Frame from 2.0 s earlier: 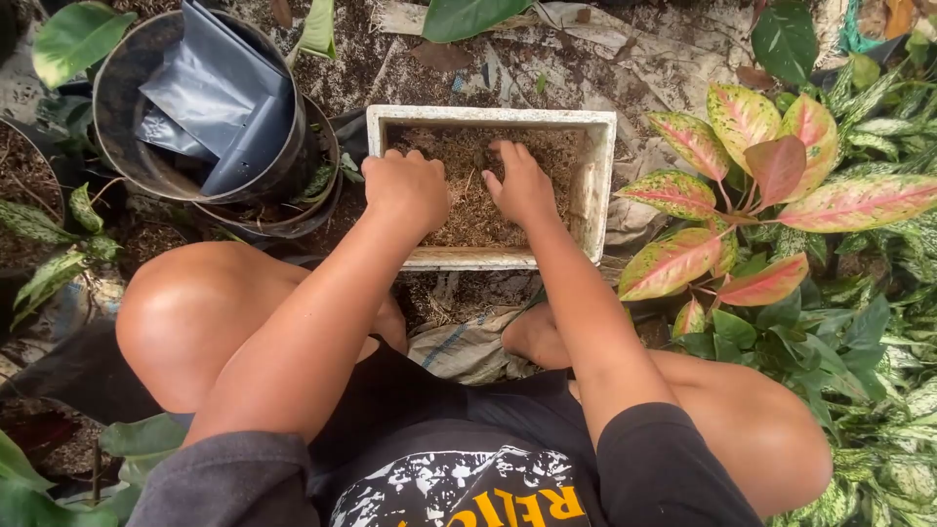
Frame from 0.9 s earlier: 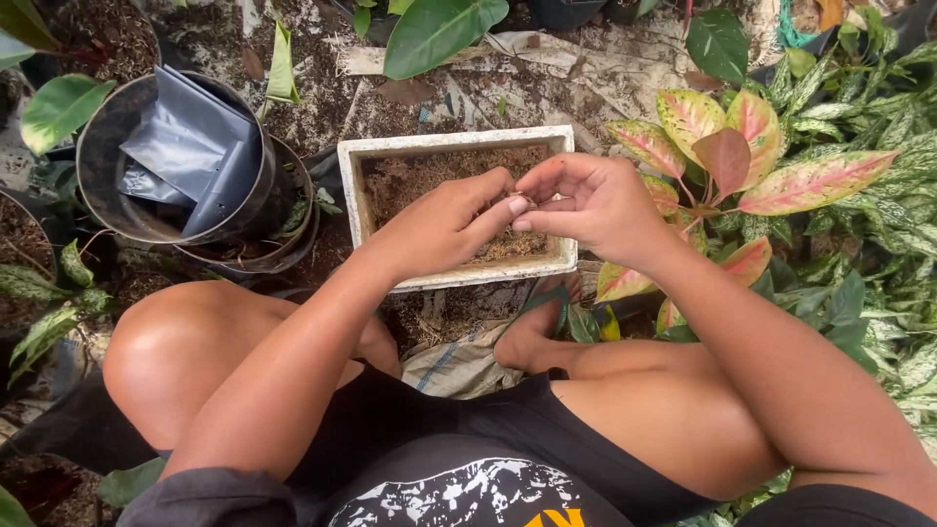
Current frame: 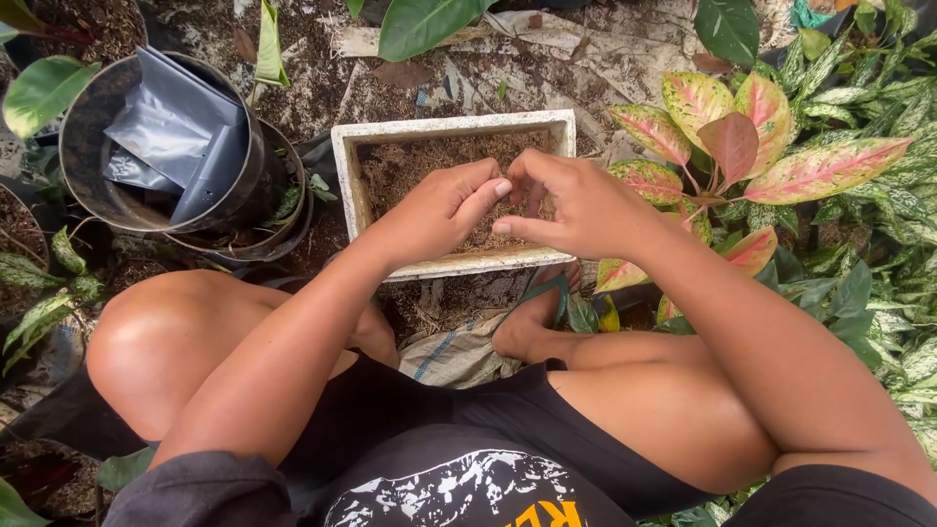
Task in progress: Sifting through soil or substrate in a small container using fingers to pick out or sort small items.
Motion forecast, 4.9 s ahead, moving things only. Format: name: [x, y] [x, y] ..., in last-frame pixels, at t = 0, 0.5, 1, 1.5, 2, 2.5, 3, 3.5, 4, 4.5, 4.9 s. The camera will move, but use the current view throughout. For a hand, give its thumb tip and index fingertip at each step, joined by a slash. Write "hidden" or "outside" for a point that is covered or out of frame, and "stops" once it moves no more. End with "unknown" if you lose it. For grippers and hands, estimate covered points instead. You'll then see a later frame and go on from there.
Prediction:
left hand: [499, 177]/[491, 211] [504, 182]/[492, 212] [443, 218]/[432, 215] [413, 249]/[408, 208] [416, 235]/[410, 209] [499, 186]/[485, 191] [499, 186]/[511, 207] [496, 188]/[521, 203] [478, 197]/[482, 200] [394, 243]/[403, 222] [401, 228]/[408, 209]
right hand: [501, 221]/[513, 197] [510, 198]/[507, 208] [512, 221]/[521, 196] [498, 179]/[499, 175] [482, 172]/[482, 164] [501, 191]/[500, 159] [508, 198]/[512, 186] [500, 208]/[530, 227] [506, 216]/[516, 214] [537, 207]/[534, 203] [492, 221]/[487, 199]

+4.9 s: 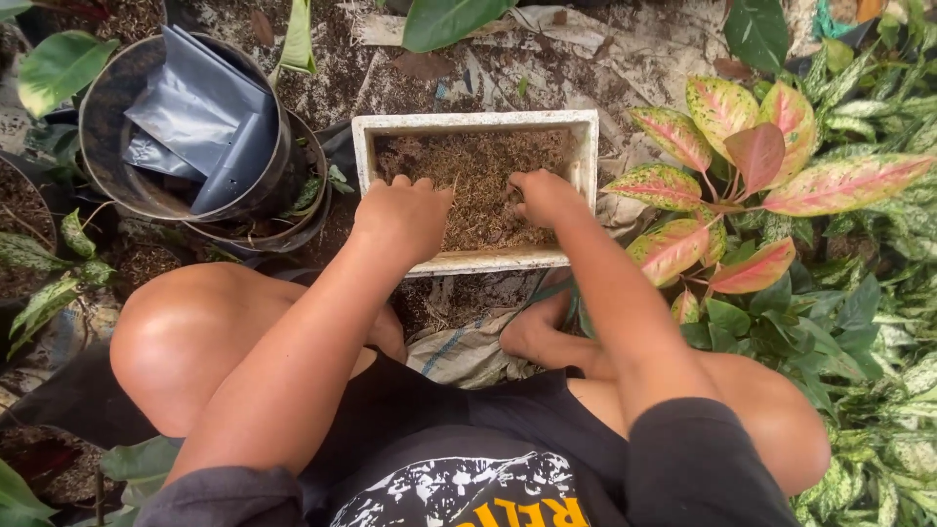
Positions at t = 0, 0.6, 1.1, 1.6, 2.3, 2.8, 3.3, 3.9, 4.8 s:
tangled clump of dry roots: hidden [534, 191] [499, 192] [349, 192] [289, 213] stops
left hand: [433, 220]/[439, 201] [554, 214]/[551, 183] [504, 198]/[510, 196] [330, 214]/[330, 221] [429, 227]/[435, 189] [556, 230]/[550, 179] [542, 230]/[528, 207] [571, 225]/[537, 222] [495, 218]/[503, 207]
right hand: [518, 216]/[514, 194] [558, 214]/[549, 186] [585, 205]/[588, 166] [568, 223]/[559, 180] [548, 211]/[540, 185] [561, 197]/[548, 191] [542, 206]/[544, 220] [556, 181]/[554, 234] [565, 232]/[548, 214]

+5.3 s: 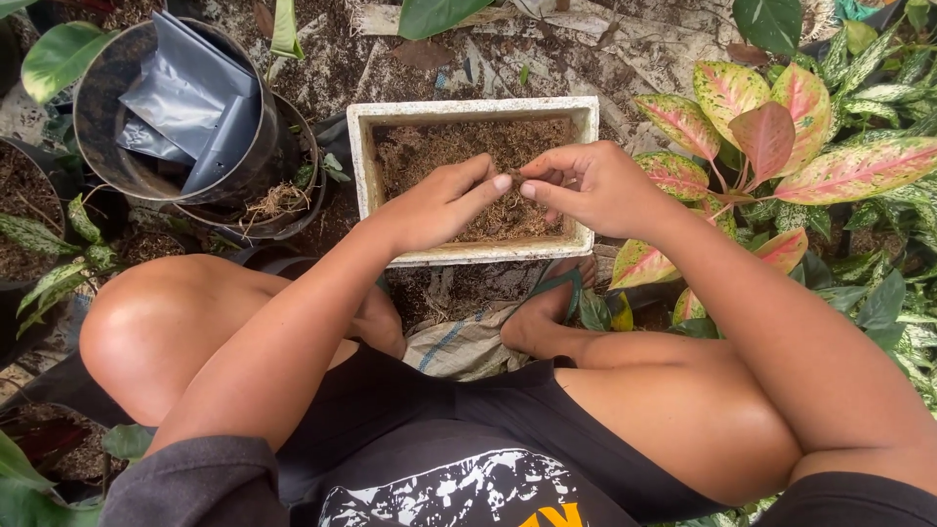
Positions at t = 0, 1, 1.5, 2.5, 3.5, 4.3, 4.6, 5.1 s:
left hand: [499, 180]/[496, 202] [501, 166]/[490, 202] [507, 183]/[507, 210] [502, 176]/[490, 201] [513, 182]/[509, 206] [496, 156]/[511, 214] [497, 159]/[506, 218] [490, 153]/[496, 218]
right hand: [533, 191]/[524, 185] [556, 171]/[530, 162] [523, 191]/[510, 203] [601, 144]/[573, 114] [517, 196]/[525, 195] [501, 202]/[519, 188] [511, 175]/[524, 201] [521, 169]/[530, 195]

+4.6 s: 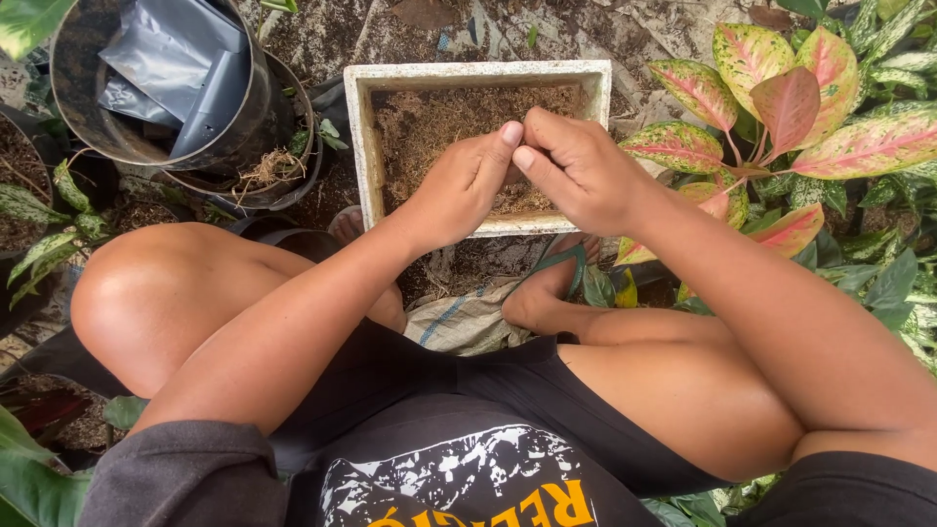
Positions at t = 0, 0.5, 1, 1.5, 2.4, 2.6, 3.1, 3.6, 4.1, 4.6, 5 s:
left hand: [507, 124]/[515, 189] [500, 117]/[504, 189] [510, 121]/[529, 177] [510, 130]/[541, 177] [505, 161]/[516, 166] [513, 160]/[524, 168] [512, 171]/[516, 180] [520, 155]/[522, 194] [504, 150]/[506, 158] [508, 149]/[512, 131] [509, 152]/[516, 179]
right hand: [521, 142]/[534, 171] [532, 137]/[540, 165] [507, 148]/[527, 171] [519, 144]/[534, 175] [511, 184]/[540, 172] [511, 169]/[535, 177] [506, 169]/[532, 194] [516, 190]/[526, 170] [515, 179]/[516, 141] [509, 165]/[514, 156] [512, 163]/[535, 165]

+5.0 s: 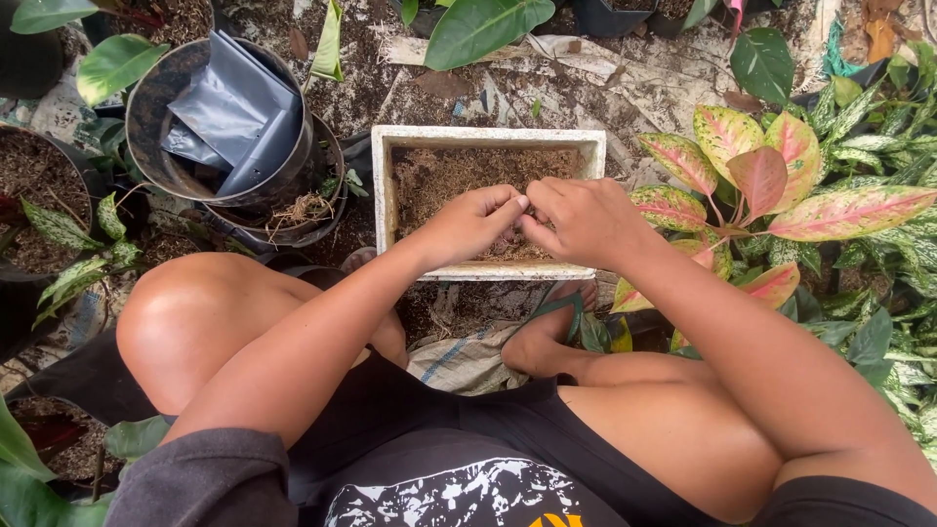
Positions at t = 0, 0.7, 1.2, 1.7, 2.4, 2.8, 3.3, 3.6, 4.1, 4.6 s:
left hand: [521, 203]/[526, 226] [521, 203]/[525, 232] [522, 194]/[532, 218] [510, 189]/[495, 220] [532, 202]/[530, 227] [526, 191]/[527, 217] [527, 196]/[530, 233] [523, 189]/[535, 221] [528, 187]/[544, 232] [517, 182]/[520, 237]

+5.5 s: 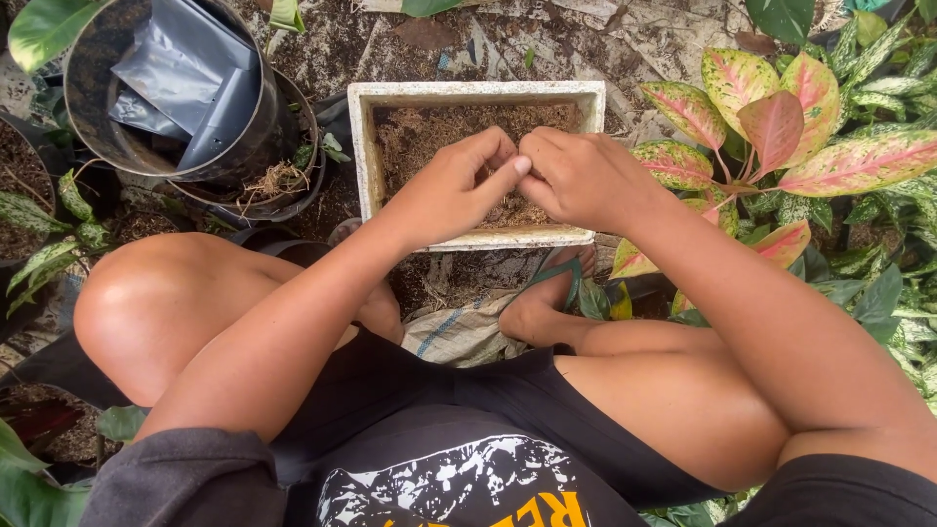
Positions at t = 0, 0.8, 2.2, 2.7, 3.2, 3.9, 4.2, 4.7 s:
left hand: [518, 160]/[517, 182] [508, 169]/[510, 181] [506, 164]/[538, 188] [516, 161]/[517, 178] [521, 163]/[529, 169] [526, 185]/[522, 195] [524, 183]/[510, 200] [519, 170]/[522, 190]
right hand: [517, 163]/[538, 181] [508, 184]/[535, 170] [516, 179]/[534, 191] [518, 181]/[533, 184] [525, 172]/[543, 164] [520, 183]/[538, 178] [516, 193]/[534, 186] [520, 180]/[542, 187]

